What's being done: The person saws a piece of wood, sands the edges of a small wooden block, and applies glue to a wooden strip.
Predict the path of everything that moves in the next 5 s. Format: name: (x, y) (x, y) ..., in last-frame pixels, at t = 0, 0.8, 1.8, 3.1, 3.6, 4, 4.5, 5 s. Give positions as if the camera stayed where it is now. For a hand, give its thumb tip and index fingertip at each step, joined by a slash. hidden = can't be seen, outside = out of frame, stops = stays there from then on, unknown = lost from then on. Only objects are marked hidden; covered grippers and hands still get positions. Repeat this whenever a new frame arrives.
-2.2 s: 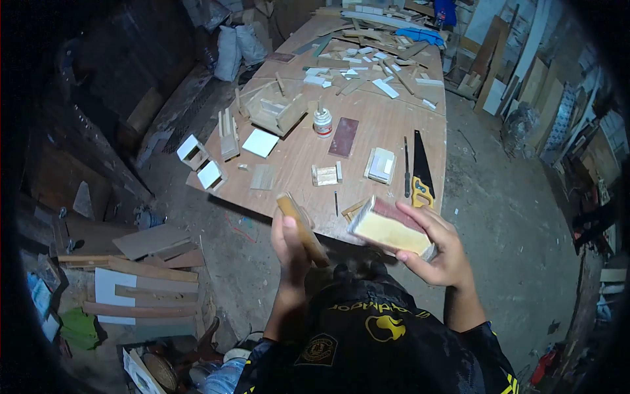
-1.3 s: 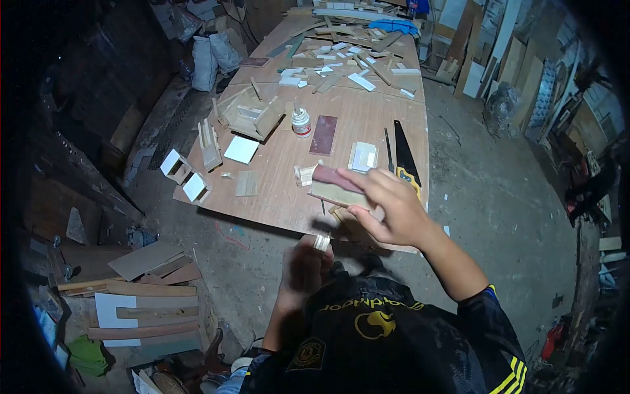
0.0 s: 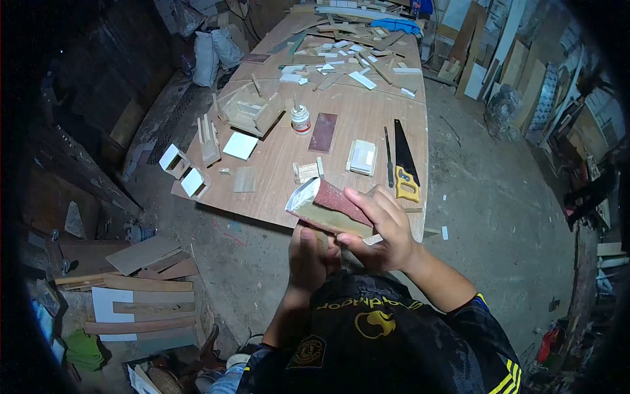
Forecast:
yellow sanding block wrapped in red sandpaper: (330, 209) (323, 195) (350, 169) hidden (439, 143) (437, 131) (429, 131) (426, 127)
small flat layered wooden piece: (322, 242) (325, 237) (333, 220) hidden hidden (398, 160) (393, 167) (397, 182)
left hand: (298, 227)/(324, 225) (312, 217)/(331, 238) (337, 233)/(331, 232) unknown
right hand: (342, 234)/(349, 182) (344, 225)/(339, 182) (357, 207)/(356, 167) unknown

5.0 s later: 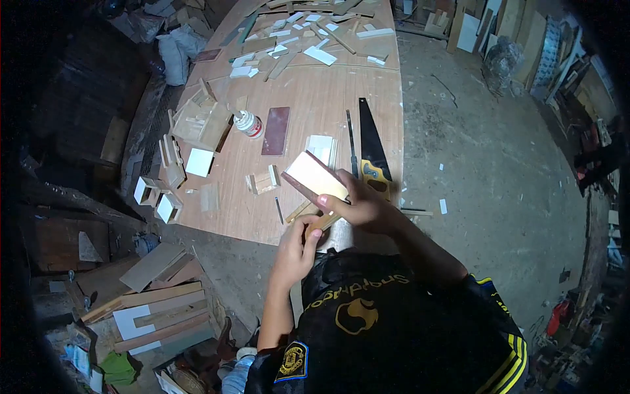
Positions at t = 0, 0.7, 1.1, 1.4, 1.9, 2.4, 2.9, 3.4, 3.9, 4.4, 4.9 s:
yellow sanding block wrapped in red sandpaper: (316, 180) (318, 204) (313, 193) (306, 193) (357, 180) (362, 175) (364, 171) stops
small flat layered wooden piece: (321, 224) (305, 231) (298, 227) (290, 225) (271, 235) (282, 239) (280, 233) (289, 229) (292, 226) (289, 232) (295, 239)
left hand: (322, 234)/(317, 219) (299, 235)/(312, 230) (293, 233)/(292, 223) (289, 234)/(284, 224) (275, 231)/(274, 232) (275, 233)/(282, 231) (269, 225)/(281, 223) (276, 220)/(289, 218) (282, 231)/(281, 222) (294, 239)/(291, 231) (297, 244)/(294, 238)
right hand: (324, 198)/(326, 180) (332, 234)/(328, 190) (322, 223)/(313, 176) (317, 223)/(303, 178) (352, 188)/(357, 170) (358, 182)/(365, 162) (356, 187)/(360, 164) (303, 242)/(291, 229) (300, 225)/(291, 215) (299, 226)/(289, 213) (308, 224)/(305, 217)

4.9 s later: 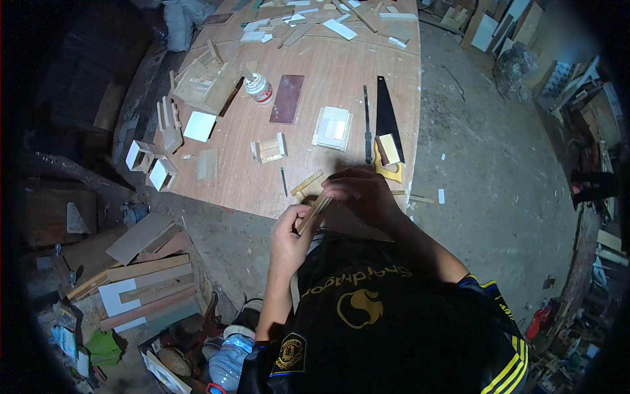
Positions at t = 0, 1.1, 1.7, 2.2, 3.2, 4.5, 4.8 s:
small flat layered wooden piece: (314, 212) (332, 205) (242, 209) (201, 210) (199, 160) (197, 185) (192, 194)
left hand: (315, 219)/(311, 212) (328, 215)/(327, 212) (235, 205)/(249, 203) (194, 211)/(206, 213) (189, 161)/(201, 155) (189, 181)/(201, 181) (184, 186)/(193, 187)
right hand: (333, 196)/(330, 188) (526, 178)/(519, 178) (381, 162)/(384, 139) (287, 141)/(280, 133) (217, 149)/(196, 152) (268, 140)/(270, 121) (271, 111)/(298, 95)

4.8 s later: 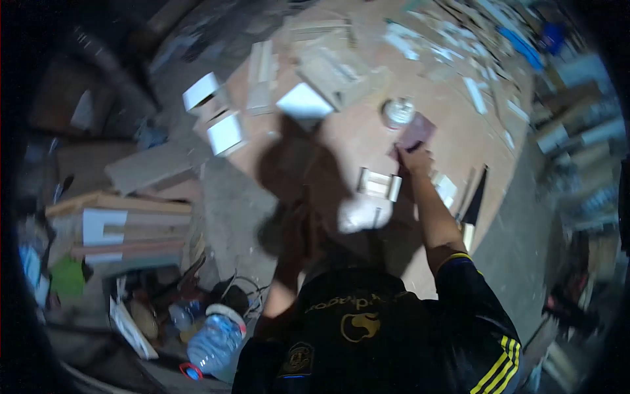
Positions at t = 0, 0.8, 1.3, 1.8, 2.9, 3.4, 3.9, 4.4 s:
small flat layered wooden piece: (310, 222) (320, 208) (449, 227) (485, 268) hidden hidden hidden hidden
flat wooden board faced with maroon sandpaper: (413, 136) (453, 138) (499, 240) (484, 267) (444, 343) (424, 338) (425, 336) (411, 320)
left hand: (302, 207)/(311, 210) (303, 187)/(321, 185) (449, 202)/(449, 209) (487, 274)/(477, 268) (405, 329)/(423, 298) (402, 339)/(441, 313) (393, 335)/(438, 307) (402, 330)/(436, 302)
right hand: (397, 147)/(425, 145) (464, 148)/(452, 141) (489, 285)/(498, 244) (479, 325)/(482, 284) (448, 364)/(485, 338) (493, 335)/(473, 322) (492, 336)/(472, 331) (477, 353)/(501, 298)

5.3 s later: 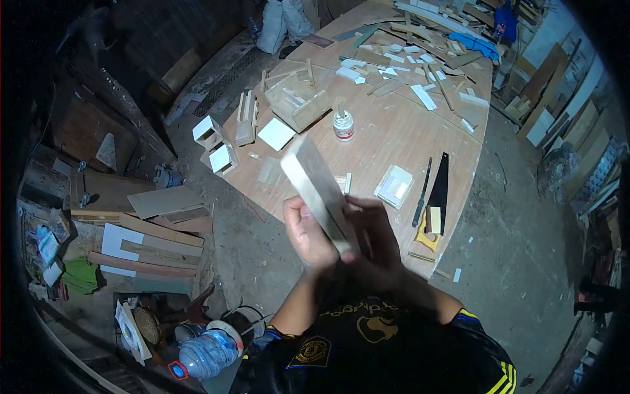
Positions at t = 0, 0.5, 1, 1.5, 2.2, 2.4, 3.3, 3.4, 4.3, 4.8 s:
small flat layered wooden piece: hidden (294, 188) (290, 172) (288, 161) (292, 156) (291, 153) (271, 157) (268, 162) (267, 161) (262, 154)
flat wooden board faced with maroon sandpaper: (319, 197) (293, 131) (279, 171) (285, 192) (316, 155) (301, 179) (373, 146) (376, 153) (376, 142) (372, 137)
left hand: (297, 210)/(307, 200) (278, 169)/(292, 164) (268, 151)/(287, 137) (279, 157)/(288, 145) (293, 152)/(299, 137) (293, 147)/(304, 134) (268, 137)/(289, 141) (264, 144)/(284, 149) (272, 154)/(269, 147) (260, 151)/(270, 154)
right hand: (337, 262)/(347, 210) (301, 174)/(312, 139) (301, 207)/(289, 174) (298, 231)/(289, 202) (320, 208)/(310, 174) (316, 213)/(305, 182) (375, 163)/(385, 147) (374, 171)/(384, 157) (368, 152)/(380, 139) (368, 135)/(378, 126)

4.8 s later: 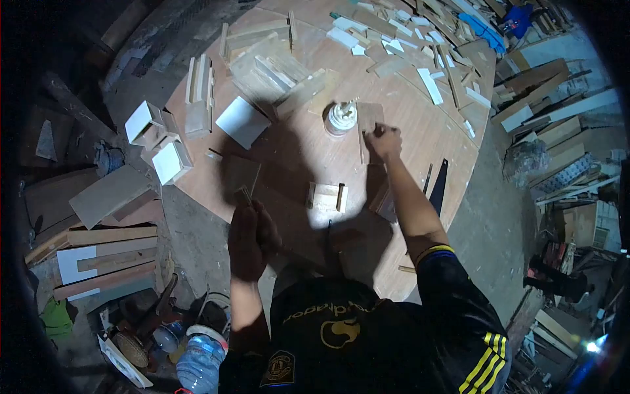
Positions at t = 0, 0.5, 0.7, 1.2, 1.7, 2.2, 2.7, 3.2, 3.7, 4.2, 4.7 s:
small flat layered wooden piece: (250, 212) (266, 219) (258, 226) (250, 243) (274, 257) (397, 337) (423, 375) (424, 376) (415, 373) (414, 382) (413, 376)
glue-coated wooden applicator stick: (348, 105) (350, 106) (350, 106) (361, 102) (415, 184) (444, 314) (437, 349) (441, 346) (437, 339) (426, 357) (433, 345)
left hand: (246, 208)/(261, 207) (267, 220)/(271, 191) (241, 221)/(260, 206) (234, 232)/(253, 225) (253, 241)/(276, 240) (398, 327)/(407, 323) (423, 373)/(436, 368) (425, 376)/(435, 369) (413, 371)/(428, 367) (412, 382)/(426, 377) (411, 376)/(425, 370)
right hand: (368, 133)/(381, 121) (342, 112)/(347, 92) (339, 109)/(346, 106) (360, 97)/(368, 100) (462, 211)/(444, 197) (476, 315)/(466, 308) (472, 335)/(463, 330) (476, 332)/(467, 327) (470, 328)/(461, 325) (466, 339)/(456, 335) (468, 334)/(459, 330)

